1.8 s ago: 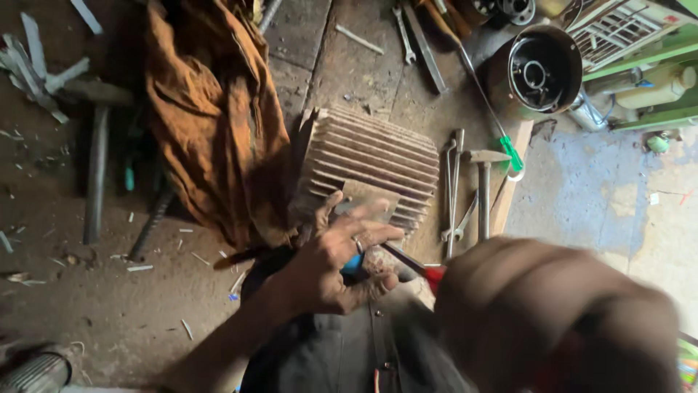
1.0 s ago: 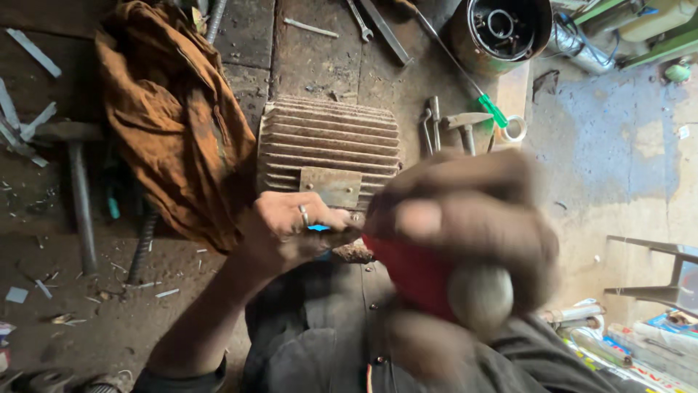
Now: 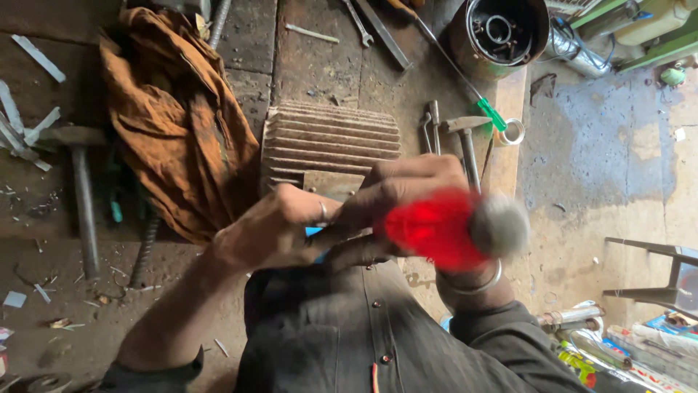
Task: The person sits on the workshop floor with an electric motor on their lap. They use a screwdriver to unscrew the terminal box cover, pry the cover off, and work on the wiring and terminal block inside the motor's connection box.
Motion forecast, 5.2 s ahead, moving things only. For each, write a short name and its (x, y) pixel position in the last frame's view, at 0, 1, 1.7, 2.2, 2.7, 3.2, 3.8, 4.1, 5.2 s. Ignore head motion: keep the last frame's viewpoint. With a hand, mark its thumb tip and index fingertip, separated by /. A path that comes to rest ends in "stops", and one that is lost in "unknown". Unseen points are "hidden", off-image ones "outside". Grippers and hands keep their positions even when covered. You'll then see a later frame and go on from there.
red-handled screwdriver: (409, 227) (447, 212) (511, 287) (484, 280) (444, 259) (411, 229) (398, 212) (394, 238) (445, 272)
left hand: (348, 237)/(355, 217) (352, 222)/(362, 210) (329, 220)/(324, 226) (326, 236)/(326, 231) (315, 226)/(324, 218) (309, 258)/(308, 246) (300, 225)/(308, 219) (310, 216)/(313, 211) (387, 253)/(397, 235)
right hand: (349, 247)/(357, 215) (400, 222)/(407, 188) outside/(569, 306) outside/(551, 288) (534, 320)/(529, 328) (530, 293)/(509, 296) (528, 281)/(494, 284) (550, 313)/(504, 312) (455, 261)/(461, 247)

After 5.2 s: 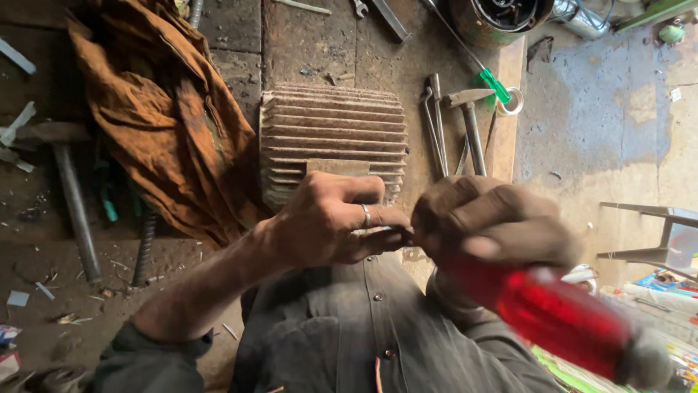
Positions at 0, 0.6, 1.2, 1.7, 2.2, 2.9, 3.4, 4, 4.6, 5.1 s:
red-handled screwdriver: (480, 273) (451, 262) (448, 243) (450, 241) (474, 248) (441, 176) (404, 154) stops
blue capacitor with rusty clamp: (355, 240) (355, 240) (355, 240) (355, 240) (355, 240) (355, 240) (348, 240) (351, 272) (399, 265) (397, 199)
left hand: (397, 240)/(408, 221) (391, 243)/(400, 217) (386, 230)/(398, 199) (389, 229)/(392, 204) (353, 200)/(354, 200) (349, 211)/(354, 206) (350, 203)/(349, 195) (352, 203)/(347, 192) (295, 316)/(300, 301) (334, 326)/(334, 312)
right hand: (480, 253)/(488, 239) (404, 250)/(414, 219) (392, 243)/(405, 212) (401, 243)/(408, 214) (423, 238)/(432, 213) (439, 186)/(439, 176) (386, 242)/(404, 205) (356, 279)/(373, 261) (391, 271)/(396, 253) (385, 221)/(420, 201)

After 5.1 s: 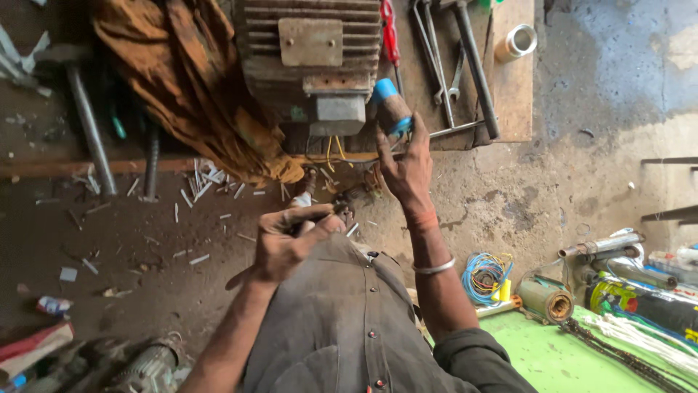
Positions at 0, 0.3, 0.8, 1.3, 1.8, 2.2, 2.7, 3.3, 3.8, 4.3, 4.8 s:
left hand: (331, 222)/(331, 211) (372, 200)/(371, 188) (434, 161)/(436, 151) (403, 117)/(410, 84) (353, 84)/(345, 60) (351, 92)/(347, 70) (351, 75)/(344, 50) (320, 122)/(320, 131) (322, 115)/(321, 113) (334, 115)/(333, 113) (325, 135)/(338, 138)
right hand: (383, 136)/(418, 113) (416, 156)/(424, 152) (425, 161)/(405, 150) (455, 86)/(443, 105) outside outside outside (435, 146)/(440, 151) (404, 148)/(409, 146) (376, 5)/outside outside

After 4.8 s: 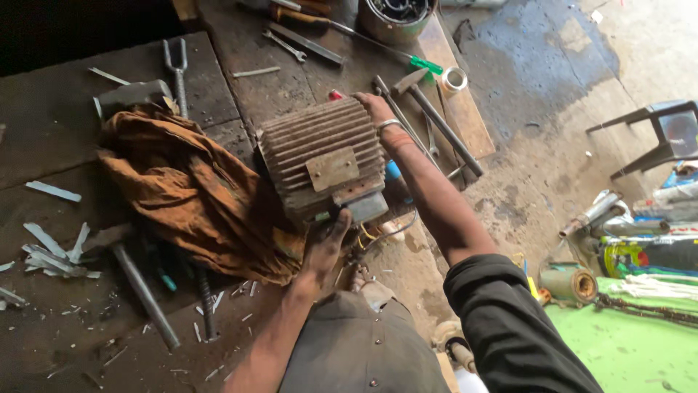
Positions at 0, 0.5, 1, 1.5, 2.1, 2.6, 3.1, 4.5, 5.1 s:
green-handled screwdriver: (387, 48) (386, 47) (451, 111) (397, 286) (383, 306) (385, 301) (385, 305) (387, 314) (394, 307)
left hand: (346, 222)/(353, 218) (280, 323)/(268, 322) (324, 302)/(321, 306) (345, 238)/(351, 237) (356, 227)/(370, 228) (358, 228)/(374, 232) (357, 230)/(373, 232) (365, 256)/(375, 243) (342, 210)/(342, 212)
right hand: (347, 98)/(341, 86) (414, 74)/(408, 49) (477, 137)/(477, 140) (433, 338)/(424, 321) (412, 364)/(400, 351) (418, 356)/(403, 345) (415, 358)/(401, 342) (417, 380)/(406, 356) (423, 374)/(420, 353)

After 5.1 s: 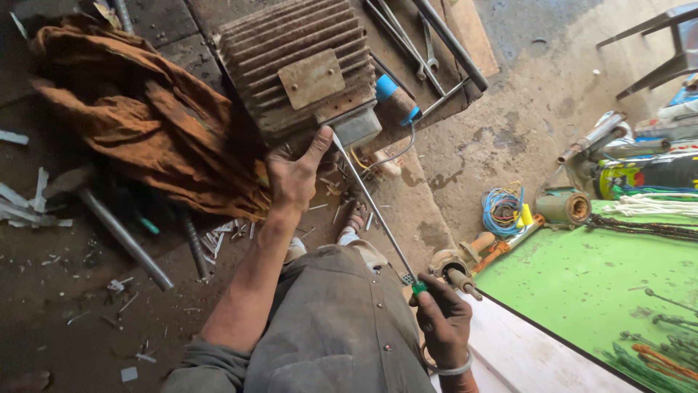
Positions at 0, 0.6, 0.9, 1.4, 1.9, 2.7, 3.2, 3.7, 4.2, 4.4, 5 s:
green-handled screwdriver: (390, 236) (411, 220) (403, 208) (400, 210) (402, 211) (394, 216) (390, 217) (397, 215) (401, 212) (398, 213) (404, 216)
left hand: (327, 131)/(328, 134) (313, 127)/(307, 132) (294, 133)/(289, 144) (279, 171)/(294, 174) (353, 161)/(355, 156) (353, 155)/(349, 142) (352, 156)/(348, 144) (358, 158)/(351, 148) (365, 161)/(360, 161) (368, 168)/(365, 169) (367, 163)/(371, 156)
right hand: (421, 297)/(418, 278) (428, 264)/(429, 249) (423, 253)/(421, 239) (424, 254)/(416, 240) (429, 254)/(413, 248) (424, 260)/(408, 253) (418, 264)/(403, 256) (409, 263)/(412, 244) (421, 265)/(423, 255) (420, 266)/(424, 250) (430, 266)/(416, 256)

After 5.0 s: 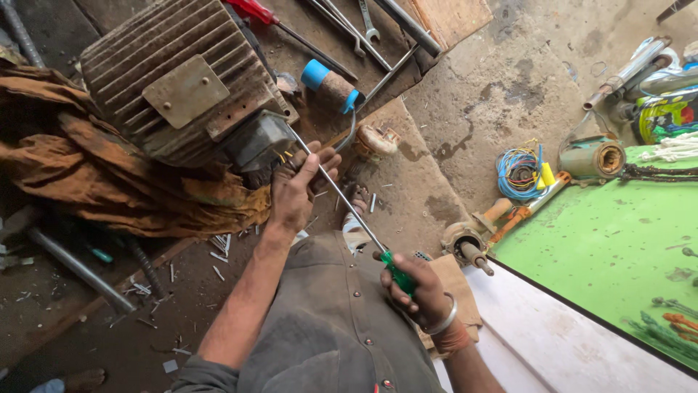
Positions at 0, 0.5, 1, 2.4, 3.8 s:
green-handled screwdriver: (353, 212) (352, 207) (375, 195) (324, 42) (324, 42)
grey terminal box cover: (262, 141) (262, 141) (258, 139) (280, 163) (268, 182)
left hand: (311, 158)/(318, 149) (309, 154)/(317, 144) (303, 140)/(292, 122) (273, 206)/(285, 203) (233, 192)/(251, 195)
right hand: (391, 261)/(380, 250) (392, 255)/(385, 249) (416, 241)/(410, 230) (279, 159)/(295, 104) (323, 199)/(312, 182)

